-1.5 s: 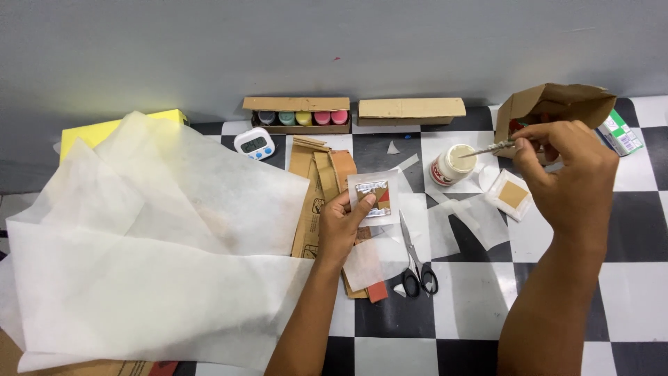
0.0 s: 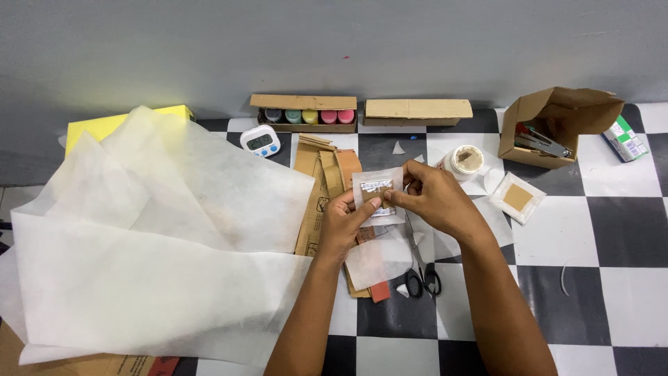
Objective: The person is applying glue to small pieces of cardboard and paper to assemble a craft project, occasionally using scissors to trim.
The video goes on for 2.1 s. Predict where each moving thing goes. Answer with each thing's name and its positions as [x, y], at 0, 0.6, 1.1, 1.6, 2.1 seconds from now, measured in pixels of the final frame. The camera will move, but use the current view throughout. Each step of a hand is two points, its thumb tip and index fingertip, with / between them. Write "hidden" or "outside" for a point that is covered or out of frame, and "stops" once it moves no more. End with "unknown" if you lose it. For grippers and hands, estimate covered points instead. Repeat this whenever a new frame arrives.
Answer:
white paper piece with cardboard square: [379, 197] [382, 203] [388, 213] stops
left hand: [382, 200]/[380, 191] [385, 205]/[383, 195] [388, 215]/[387, 210] stops
right hand: [390, 199]/[399, 190] [400, 155]/[379, 177] [380, 187]/[381, 194] [376, 194]/[376, 195] [376, 199]/[376, 195]

